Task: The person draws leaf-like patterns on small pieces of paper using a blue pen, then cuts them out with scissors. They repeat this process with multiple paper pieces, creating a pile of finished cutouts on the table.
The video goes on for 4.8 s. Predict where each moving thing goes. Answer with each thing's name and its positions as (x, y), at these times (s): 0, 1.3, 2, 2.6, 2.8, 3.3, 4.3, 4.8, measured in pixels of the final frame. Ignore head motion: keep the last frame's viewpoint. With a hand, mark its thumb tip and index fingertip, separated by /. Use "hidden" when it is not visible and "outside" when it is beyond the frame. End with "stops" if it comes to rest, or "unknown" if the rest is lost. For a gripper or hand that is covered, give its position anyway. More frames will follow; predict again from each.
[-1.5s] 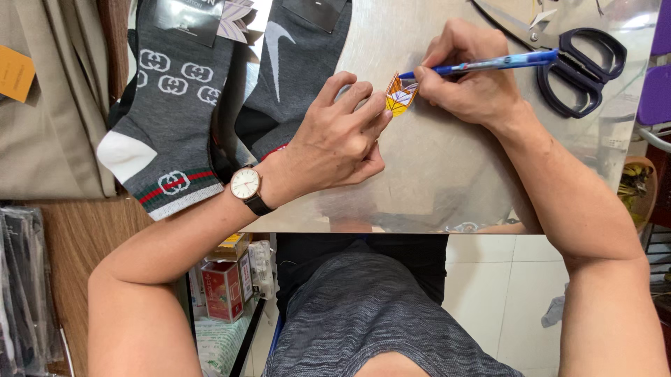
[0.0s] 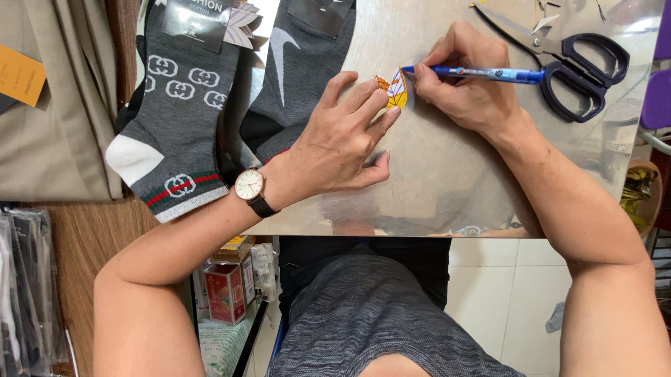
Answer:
blue ballpoint pen: (474, 73) (480, 68) (483, 67) (483, 74) (483, 73) (479, 81) (477, 83) (429, 62)
yellow and orange patterned leaf cutout: (394, 91) (394, 92) (395, 90) (396, 92) (396, 91) (393, 91) (388, 90) (396, 107)
right hand: (417, 67)/(436, 66) (422, 69)/(437, 70) (423, 74)/(441, 74) (423, 82)/(442, 83) (423, 82)/(441, 82) (420, 89)/(440, 88) (417, 94)/(435, 92) (458, 56)/(432, 43)

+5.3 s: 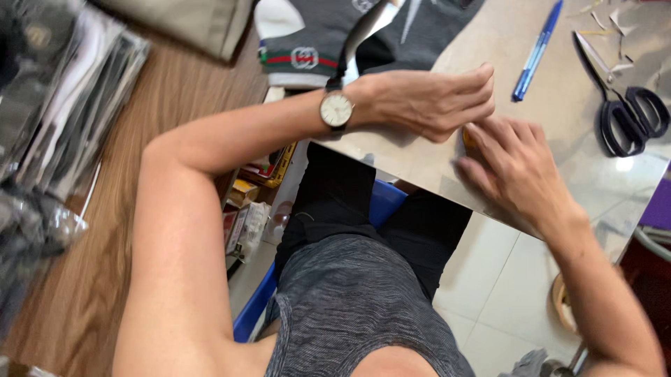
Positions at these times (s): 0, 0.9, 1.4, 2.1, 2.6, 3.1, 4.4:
yellow and orange patterned leaf cutout: (469, 137) (499, 188) (496, 131) (498, 137) (522, 21) outside hidden
grey Nike socks with red cuff: (419, 29) (419, 29) (419, 29) (419, 29) (419, 29) hidden (452, 15)
left hand: (456, 104)/(456, 79) (453, 113)/(428, 78) stops
right hand: (464, 168)/(475, 127) (496, 180)/(488, 181) (492, 157)/(497, 126) (499, 140)/(511, 133) (538, 15)/(541, 15) outside outside

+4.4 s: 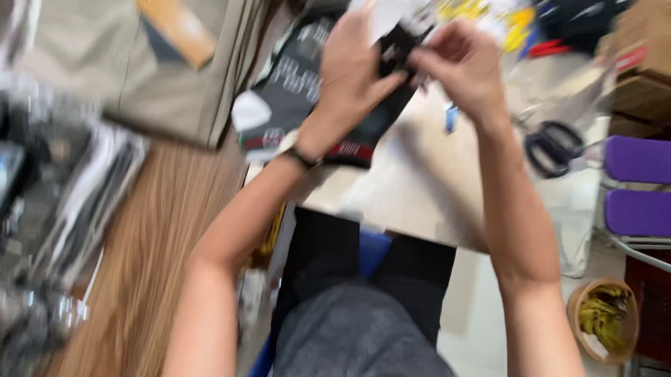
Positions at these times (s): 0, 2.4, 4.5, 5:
grey Nike socks with red cuff: (380, 94) (292, 101) stops
black Nike socks: hidden (441, 20) (383, 80) (383, 80)
left hand: (400, 80)/(376, 23) (228, 345)/(229, 309) (451, 142)/(447, 117) (450, 142)/(446, 120)
right hand: (412, 52)/(427, 48) (503, 51)/(499, 24) (477, 9)/outside unknown

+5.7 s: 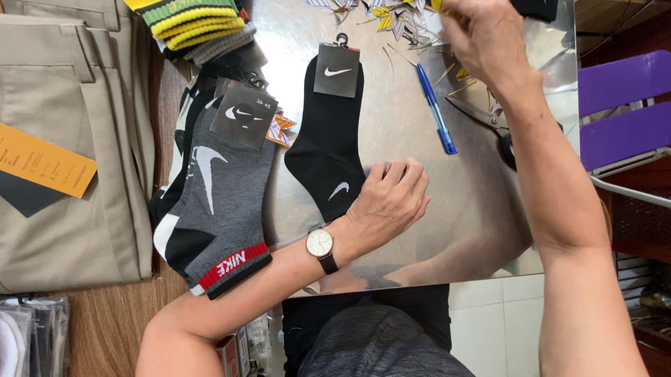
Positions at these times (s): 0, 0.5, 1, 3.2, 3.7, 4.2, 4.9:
yellow-orange printed card piece: hidden hidden hidden outside (391, 142) (399, 146) (403, 152)
plain white leaf cutout: hidden hidden hidden (409, 70) (409, 70) (409, 70) (408, 49)
left hand: (425, 198)/(414, 174) (426, 198)/(414, 175) (425, 200)/(413, 178) (434, 196)/(418, 156) (397, 153)/(389, 151) (401, 155)/(400, 149) (403, 159)/(404, 152)
right hand: (451, 26)/(444, 21) (452, 31)/(450, 13) (468, 12)/(470, 7) outside/(475, 1) (433, 39)/(422, 59) (415, 77)/(410, 86) (403, 34)/(408, 14)

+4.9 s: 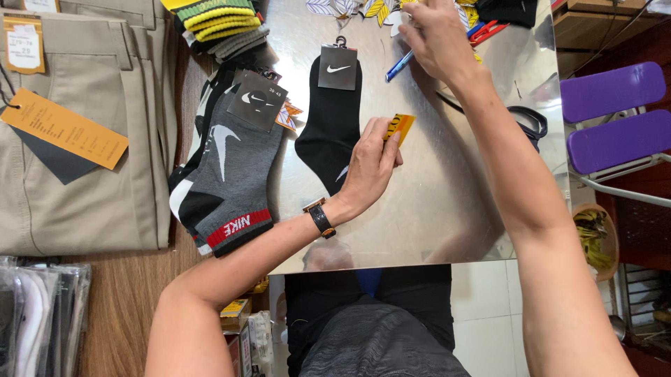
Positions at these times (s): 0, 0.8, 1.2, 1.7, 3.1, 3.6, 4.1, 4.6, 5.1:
blue ballpoint pen: (404, 62) (404, 62) (409, 57) (436, 64) (455, 116) (456, 124) (455, 121) (463, 116) (458, 111)
yellow-orange printed card piece: (398, 129) (386, 37) (386, 37) hidden hidden hidden hidden hidden hidden
plain white leaf cutout: (396, 22) (491, 58) (423, 127) (422, 142) (372, 89) (367, 87) (373, 87) (378, 83) (382, 84)
left hand: (399, 133)/(400, 128) (426, 52)/(406, 50) (382, 107)/(390, 98) (390, 126)/(387, 102) (393, 161)/(384, 125) stops
right hand: (397, 30)/(401, 12) (464, 56)/(461, 54) (431, 76)/(425, 58) (463, 56)/(463, 56) (401, 111)/(417, 111) (400, 115)/(415, 113) (403, 109)/(419, 111) (413, 100)/(426, 100) (408, 102)/(420, 103)

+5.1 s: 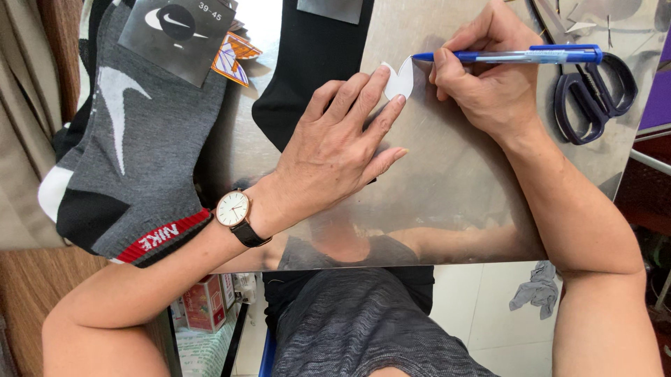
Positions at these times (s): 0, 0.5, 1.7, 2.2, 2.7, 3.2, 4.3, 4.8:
blue ballpoint pen: (507, 55) (509, 58) (504, 81) (489, 95) (491, 80) (513, 69) (502, 59) (499, 67)
plain white leaf cutout: (398, 81) (401, 82) (399, 83) (399, 83) (399, 84) (399, 83) (411, 104) (408, 107)
left hand: (403, 153)/(399, 94) (402, 151)/(390, 88) (395, 146)/(388, 87) (376, 144)/(387, 88) (375, 146)/(386, 88) (375, 145)/(388, 94) (410, 177)/(401, 119) (407, 176)/(400, 122)
right hand: (438, 50)/(458, 54) (440, 52)/(459, 58) (436, 81)/(459, 84) (420, 98)/(443, 98) (424, 76)/(444, 78) (439, 73)/(456, 73) (435, 78)/(452, 80) (429, 87)/(450, 86)

